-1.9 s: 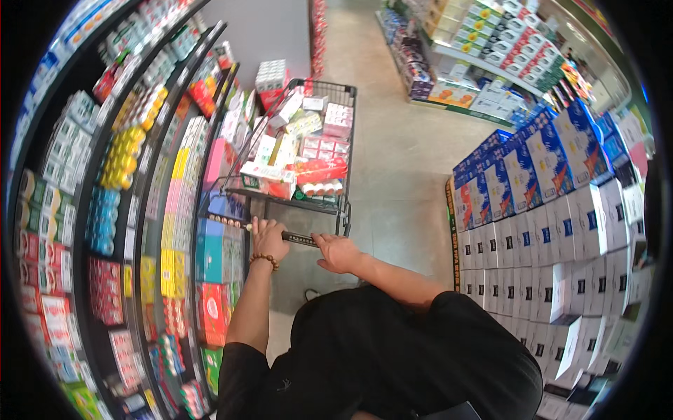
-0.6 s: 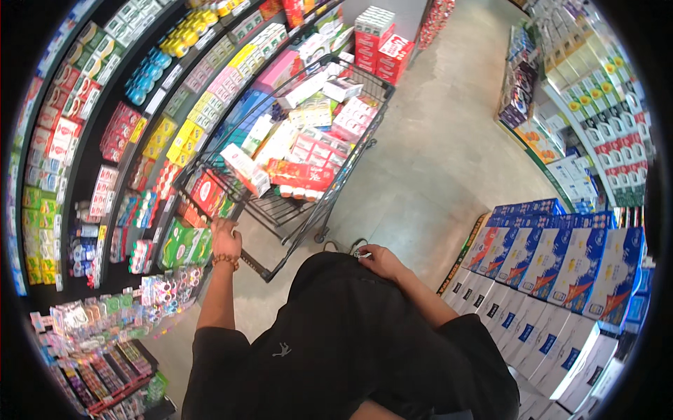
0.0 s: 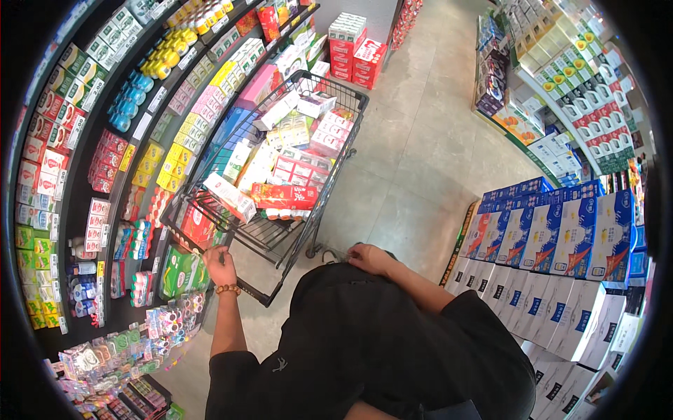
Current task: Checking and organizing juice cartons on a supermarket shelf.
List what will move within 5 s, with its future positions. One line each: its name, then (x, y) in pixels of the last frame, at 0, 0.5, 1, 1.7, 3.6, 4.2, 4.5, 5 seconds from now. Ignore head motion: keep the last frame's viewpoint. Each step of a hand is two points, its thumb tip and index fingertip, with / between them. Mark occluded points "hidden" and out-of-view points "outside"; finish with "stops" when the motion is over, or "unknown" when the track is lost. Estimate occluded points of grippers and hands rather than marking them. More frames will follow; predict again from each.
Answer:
Huiyuan peach juice carton: (229, 197) (229, 197) (210, 198) (256, 122) outside outside outside outside
left hand: (224, 254)/(224, 250) (223, 207)/(212, 197) (224, 187)/(210, 203) (260, 118)/(258, 121) outside outside outside outside
right hand: (350, 262)/(349, 253) (389, 227)/(389, 220) (449, 179)/(448, 177) (410, 115)/(408, 116) outside outside outside outside

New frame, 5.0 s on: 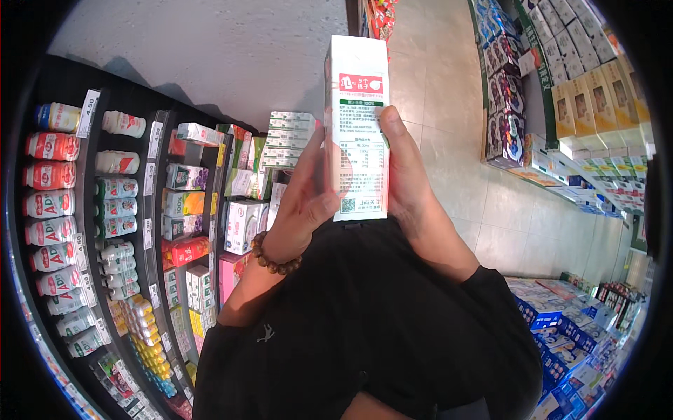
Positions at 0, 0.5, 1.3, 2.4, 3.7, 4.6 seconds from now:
Huiyuan peach juice carton: (357, 130) (348, 140) (381, 136) (373, 142) (352, 157) hidden
left hand: (334, 193)/(325, 130) (302, 171)/(330, 140) (374, 209)/(353, 143) (358, 199)/(345, 144) (348, 201)/(337, 160) unknown
right hand: (395, 108)/(341, 108) (370, 122)/(333, 119) (405, 107)/(356, 108) (405, 113)/(358, 113) (343, 203)/(368, 115) unknown

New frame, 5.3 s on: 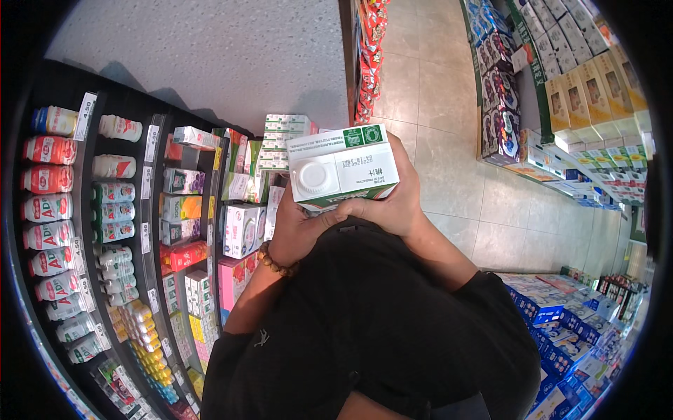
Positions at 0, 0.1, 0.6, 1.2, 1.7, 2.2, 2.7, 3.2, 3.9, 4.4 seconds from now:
Huiyuan peach juice carton: (343, 168) (343, 169) (343, 165) (302, 184) (317, 202) (321, 195) (316, 193) (320, 187) (319, 184) (327, 181)
left hand: (346, 212)/(330, 171) (345, 214)/(329, 171) (344, 213)/(324, 169) (257, 180)/(318, 157) (277, 171)/(332, 156) (303, 167)/(347, 149) (313, 172)/(341, 146) (326, 179)/(345, 149) (336, 190)/(340, 156) (341, 198)/(340, 161)
right hand: (336, 212)/(357, 128) (335, 212)/(356, 129) (336, 207)/(356, 128) (327, 235)/(322, 157) (324, 238)/(303, 154) (317, 242)/(319, 155) (312, 238)/(312, 154) (313, 232)/(316, 148) (306, 232)/(313, 147) (312, 224)/(320, 145)

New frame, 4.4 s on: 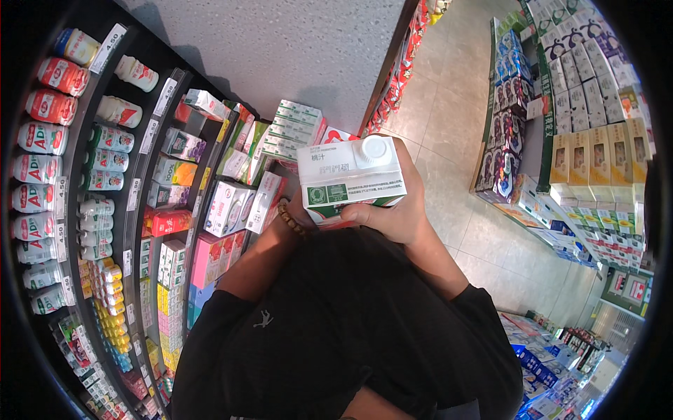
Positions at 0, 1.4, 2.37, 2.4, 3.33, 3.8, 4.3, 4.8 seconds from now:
Huiyuan peach juice carton: (351, 180) (407, 152) (356, 145) (353, 144) (342, 129) (334, 127) (337, 126) (341, 126)
left hand: (356, 199)/(362, 164) (394, 206)/(404, 167) (316, 144)/(356, 142) (309, 140)/(358, 138) (279, 126)/(352, 132) (281, 128)/(346, 130) (281, 124)/(354, 127) (287, 125)/(352, 123)
right hand: (339, 218)/(358, 143) (451, 162)/(431, 114) (368, 181)/(394, 129) (364, 189)/(390, 132) (354, 222)/(389, 133) (351, 219)/(381, 127) (360, 211)/(384, 127) (372, 200)/(386, 126)

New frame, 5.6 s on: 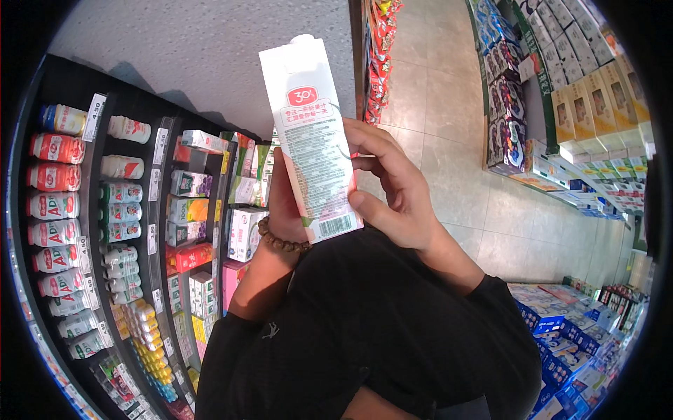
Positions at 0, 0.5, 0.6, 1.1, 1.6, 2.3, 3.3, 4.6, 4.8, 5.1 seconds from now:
Huiyuan peach juice carton: (311, 141) (320, 140) (322, 142) (328, 145) (327, 146) (328, 142) (351, 141) (359, 154) (352, 155) (347, 166)
left hand: (267, 152)/(328, 134) (276, 146)/(335, 129) (276, 147)/(338, 129) (281, 151)/(339, 132) (285, 150)/(338, 133) (286, 152)/(330, 138) (340, 167)/(331, 143) (309, 164)/(330, 152) (295, 166)/(318, 151) (281, 157)/(292, 133)
right hand: (352, 195)/(346, 134) (353, 179)/(351, 129) (352, 176)/(351, 128) (353, 165)/(354, 129) (355, 165)/(354, 130) (356, 161)/(357, 129) (355, 148)/(351, 123) (387, 147)/(348, 149) (371, 156)/(343, 153) (351, 170)/(341, 155)

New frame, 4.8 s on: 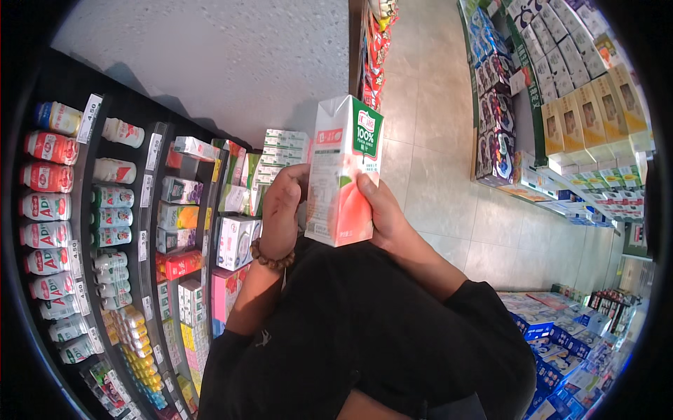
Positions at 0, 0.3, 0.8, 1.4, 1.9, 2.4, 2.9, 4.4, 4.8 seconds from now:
Huiyuan peach juice carton: (345, 171) (340, 181) (276, 213) (206, 202) (192, 172) stops
left hand: (290, 181)/(312, 166) (276, 172)/(286, 147) (264, 237)/(259, 199) (202, 208)/(190, 204) (192, 179)/(179, 179) (195, 170)/(179, 172) (200, 172)/(184, 173) (195, 171)/(181, 168) (191, 155)/(170, 148)
right hand: (364, 172)/(336, 168) (344, 186)/(334, 170) (300, 243)/(291, 185) (328, 224)/(326, 204) (348, 233)/(351, 223) (345, 234)/(350, 225) stops

